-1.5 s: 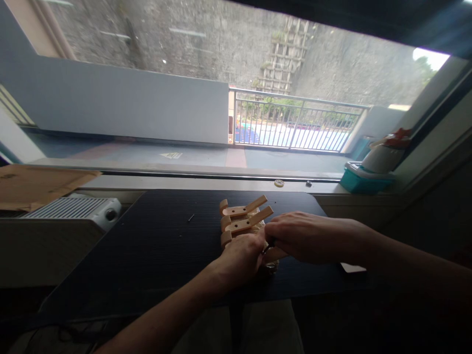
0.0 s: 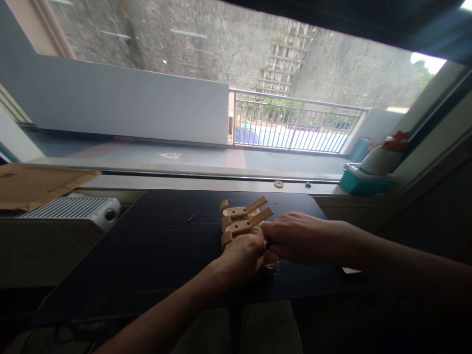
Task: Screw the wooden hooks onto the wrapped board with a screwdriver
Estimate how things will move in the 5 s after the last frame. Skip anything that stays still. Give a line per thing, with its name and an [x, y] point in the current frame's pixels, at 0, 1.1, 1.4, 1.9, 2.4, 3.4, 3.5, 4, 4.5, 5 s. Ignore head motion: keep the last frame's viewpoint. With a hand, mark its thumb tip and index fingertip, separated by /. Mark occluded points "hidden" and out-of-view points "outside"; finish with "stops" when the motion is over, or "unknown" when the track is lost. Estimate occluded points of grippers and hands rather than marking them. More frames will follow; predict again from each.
small black-handled screwdriver: [268, 243] [265, 244] [266, 238] [267, 236] [267, 234] [267, 230] [268, 229] [267, 245] stops
right hand: [269, 252]/[270, 251] [268, 240]/[278, 246] [271, 244]/[271, 247] [268, 240]/[269, 241] [269, 239]/[275, 244] [264, 234]/[271, 240] [265, 233]/[273, 239] [269, 238]/[275, 246] [272, 245]/[271, 251] [271, 246]/[268, 252]

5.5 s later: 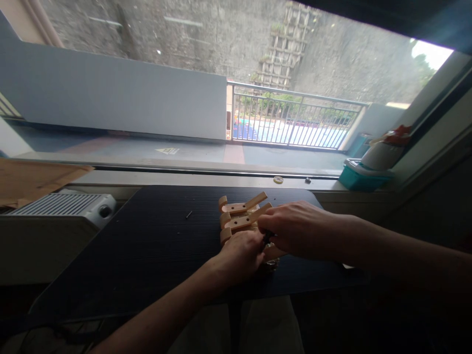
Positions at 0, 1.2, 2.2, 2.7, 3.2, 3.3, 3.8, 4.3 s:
right hand: [274, 242]/[272, 244] [280, 241]/[278, 246] [271, 241]/[275, 246] [269, 245]/[270, 251] [272, 246]/[274, 255] [271, 247]/[276, 254] [269, 242]/[278, 249] [272, 246]/[273, 251]

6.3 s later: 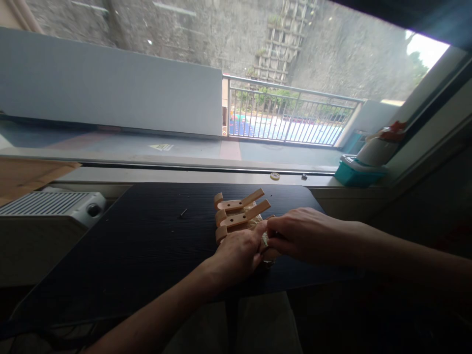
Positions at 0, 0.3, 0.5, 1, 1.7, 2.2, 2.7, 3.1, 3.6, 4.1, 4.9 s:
small black-handled screwdriver: [271, 236] [270, 242] [270, 240] [269, 242] [263, 241] [264, 242] [261, 244] [264, 244] [266, 244] [264, 243] [273, 240]
left hand: [267, 251]/[269, 234] [264, 253]/[265, 245] [264, 253]/[266, 243] [264, 253]/[267, 241] [263, 253]/[263, 253] [264, 252]/[263, 249] [263, 252]/[263, 250] [263, 252]/[263, 248] [264, 252]/[264, 248] [264, 252]/[266, 247] [262, 250]/[268, 241]
right hand: [272, 243]/[281, 251] [271, 252]/[271, 254] [269, 253]/[272, 254] [269, 250]/[273, 251] [270, 246]/[275, 253] [271, 247]/[275, 251] [268, 247]/[270, 254] [271, 246]/[272, 250] [272, 249]/[273, 250] [272, 246]/[277, 253] [277, 244]/[279, 248]

